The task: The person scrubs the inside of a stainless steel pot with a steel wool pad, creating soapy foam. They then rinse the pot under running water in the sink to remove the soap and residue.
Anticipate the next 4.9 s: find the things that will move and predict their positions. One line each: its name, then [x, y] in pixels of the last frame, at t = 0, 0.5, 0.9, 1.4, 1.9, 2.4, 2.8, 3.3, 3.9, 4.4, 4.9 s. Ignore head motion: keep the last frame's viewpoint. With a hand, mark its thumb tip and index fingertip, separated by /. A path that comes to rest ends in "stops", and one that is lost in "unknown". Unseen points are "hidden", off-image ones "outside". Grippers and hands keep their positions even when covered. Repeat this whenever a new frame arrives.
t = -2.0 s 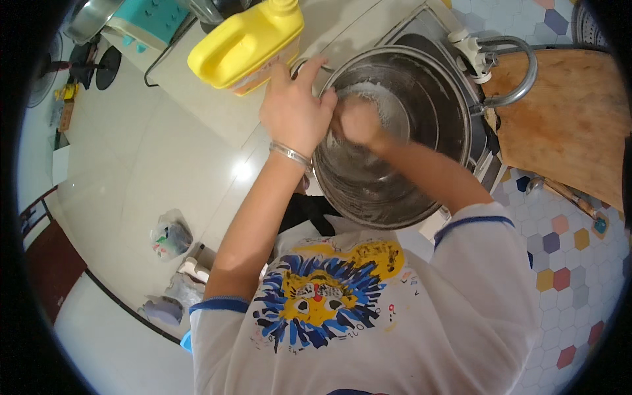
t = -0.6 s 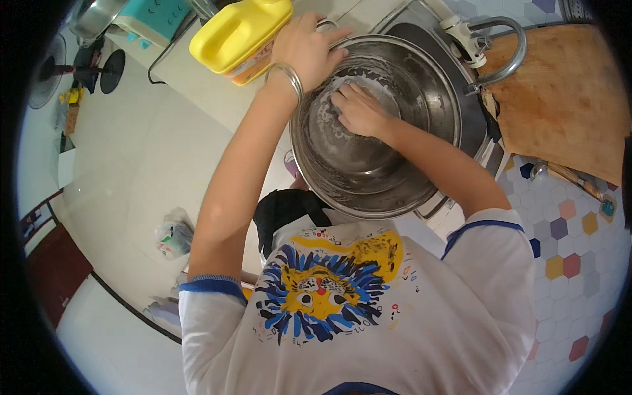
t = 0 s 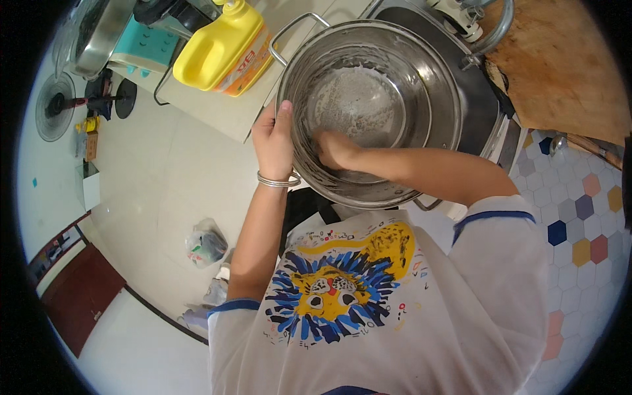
stainless steel pot with two handles: [367, 114] [371, 108] [371, 107] [371, 100] [369, 98] [373, 97] [371, 98] [369, 99] [371, 98] [372, 97] [373, 93]
steel wool pad: [316, 148] [309, 102] [316, 81] [310, 92] [316, 71] [308, 103] [307, 103] [307, 119] [315, 132] [318, 87] [325, 66]
left hand: [286, 104]/[295, 101] [289, 96]/[287, 83] [289, 93]/[290, 79] [290, 91]/[290, 76] [288, 92]/[289, 79] [288, 83]/[295, 76] [285, 83]/[293, 77] [286, 84]/[294, 85] [288, 84]/[295, 88] [291, 81]/[297, 86] [292, 82]/[297, 83]
right hand: [322, 143]/[317, 138] [310, 93]/[312, 93] [314, 75]/[318, 76] [317, 74]/[321, 71] [321, 62]/[323, 59] [305, 105]/[300, 104] [298, 99]/[299, 97] [305, 100]/[302, 100] [302, 108]/[302, 107] [307, 77]/[306, 75] [315, 53]/[319, 50]

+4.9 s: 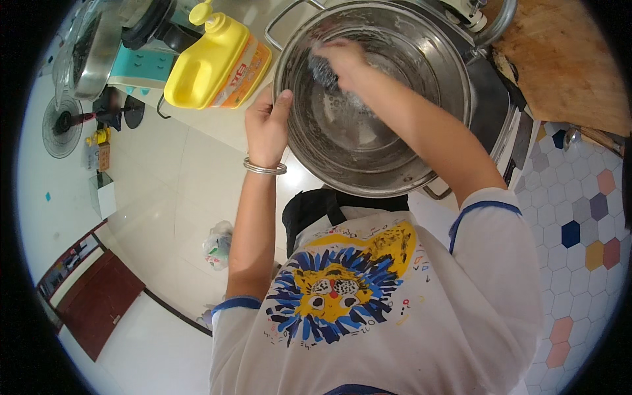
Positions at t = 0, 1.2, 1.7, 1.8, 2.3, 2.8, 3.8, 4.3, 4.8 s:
stainless steel pot with two handles: [371, 97] [369, 89] [369, 88] [366, 100] [364, 108] stops
steel wool pad: [322, 69] [345, 41] [311, 116] [332, 155] [312, 144] [299, 119] [317, 159] [303, 117] [324, 151]
left hand: [286, 92]/[292, 93] [285, 85]/[289, 87] [283, 66]/[286, 65] [282, 60]/[284, 55] [270, 122]/[279, 109] [271, 116]/[281, 105] [271, 117]/[281, 106] [272, 116]/[282, 105] [271, 118]/[281, 110]
right hand: [311, 57]/[314, 54] [355, 20]/[360, 21] [296, 104]/[296, 101] [308, 142]/[309, 138] [302, 130]/[298, 126] [300, 126]/[299, 123] [304, 151]/[305, 139] [301, 135]/[300, 127] [315, 153]/[312, 142]

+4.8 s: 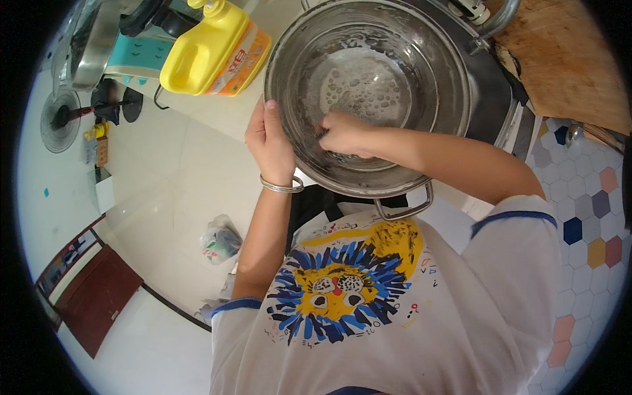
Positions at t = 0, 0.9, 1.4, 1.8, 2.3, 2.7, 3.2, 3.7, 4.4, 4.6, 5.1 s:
stainless steel pot with two handles: [367, 94] [370, 94] [372, 91] [371, 90] [366, 83] [365, 81] [367, 83] [370, 81] [367, 81] [365, 89] [371, 85]
steel wool pad: [325, 140] [304, 96] [307, 102] [313, 104] [327, 128] [337, 131] [351, 147] [306, 106] [300, 103] [321, 136] [302, 100]
left hand: [271, 103]/[282, 96] [274, 97]/[286, 89] [275, 89]/[283, 81] [276, 88]/[283, 79] [273, 91]/[278, 80] [274, 89]/[279, 78] [273, 86]/[275, 73] [272, 79]/[275, 72] [274, 86]/[281, 75] stops
right hand: [316, 141]/[313, 131] [303, 113]/[305, 101] [306, 110]/[307, 97] [317, 104]/[320, 97] [322, 117]/[322, 110] [334, 130]/[332, 126] [339, 149]/[330, 138] [298, 125]/[300, 110] [295, 112]/[294, 107] [313, 139]/[310, 129] [301, 115]/[303, 109]

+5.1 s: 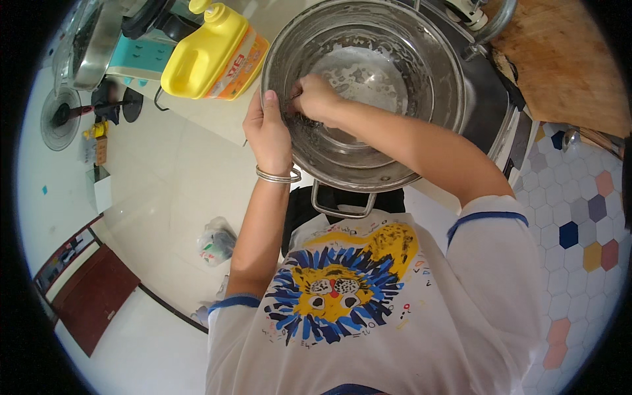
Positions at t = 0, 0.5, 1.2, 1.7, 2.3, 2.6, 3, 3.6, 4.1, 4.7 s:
stainless steel pot with two handles: [363, 92] [361, 95] [364, 92] [367, 94] [366, 91] [368, 92] [370, 93] [376, 95] [373, 93] [380, 96]
steel wool pad: [297, 107] [315, 141] [315, 137] [310, 132] [310, 127] [307, 116] [321, 141] [317, 139] [306, 119] [328, 144]
left hand: [271, 92]/[276, 82] [271, 91]/[276, 83] [273, 89]/[279, 83] [277, 88]/[283, 83] [276, 85]/[283, 81] [278, 85]/[282, 77] [278, 84]/[281, 75] [283, 80]/[286, 74] [280, 80]/[287, 79] [289, 76]/[292, 74]
right hand: [296, 121]/[298, 115] [317, 146]/[314, 138] [311, 137]/[310, 132] [316, 137]/[311, 134] [314, 128]/[308, 124] [318, 131]/[308, 130] [332, 145]/[324, 145] [333, 141]/[327, 139] [319, 127]/[310, 124] [344, 150]/[338, 149]

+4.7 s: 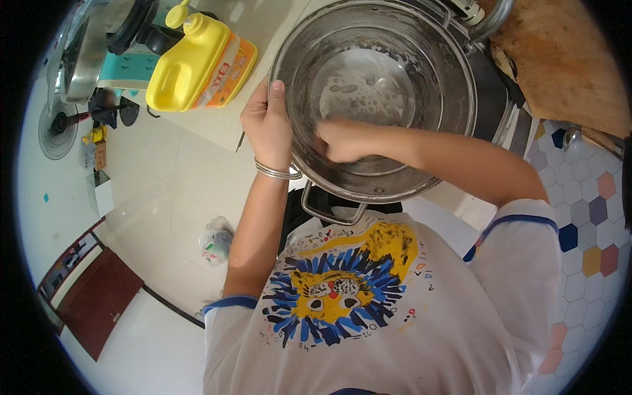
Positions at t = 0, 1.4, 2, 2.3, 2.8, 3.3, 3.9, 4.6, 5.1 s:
stainless steel pot with two handles: [371, 99] [346, 108] [351, 107] [353, 105] [350, 101] [355, 103] [349, 100] [347, 97] [346, 94]
steel wool pad: [321, 147] [343, 174] [293, 131] [292, 130] [306, 149] [336, 169] [314, 157] [280, 109] [285, 121]
left hand: [275, 82]/[279, 78] [252, 122]/[258, 129] [256, 106]/[256, 108] [256, 103]/[257, 113] [255, 102]/[256, 111] [259, 97]/[260, 107] [253, 99]/[255, 111] stops
right hand: [337, 153]/[331, 152] [336, 168]/[330, 165] [302, 144]/[297, 141] [304, 144]/[299, 140] [313, 148]/[310, 146] [332, 164]/[327, 162] [323, 156]/[320, 155] [288, 119]/[284, 116] [284, 119]/[284, 113]

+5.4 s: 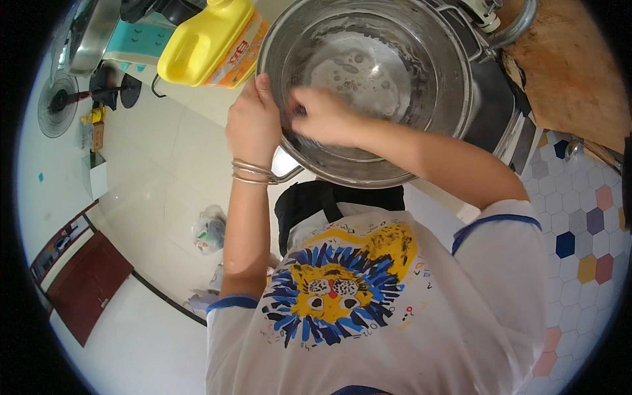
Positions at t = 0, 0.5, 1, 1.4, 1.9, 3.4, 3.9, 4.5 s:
stainless steel pot with two handles: [363, 83] [363, 88] [364, 82] [367, 91] [367, 97] [370, 94] stops
steel wool pad: [295, 116] [316, 143] [333, 139] [347, 148] [305, 128] [295, 88] [309, 131] [331, 149]
left hand: [264, 74]/[264, 87] [262, 61]/[260, 73] [273, 99]/[250, 77] [269, 98]/[261, 99] [269, 95]/[266, 91] [272, 93]/[267, 84] [270, 93]/[266, 82] [274, 88]/[268, 81]
right hand: [296, 123]/[298, 116] [325, 145]/[321, 143] [331, 149]/[328, 136] [348, 152]/[340, 142] [311, 139]/[307, 133] [295, 99]/[294, 91] [322, 136]/[317, 130] [345, 151]/[337, 148]

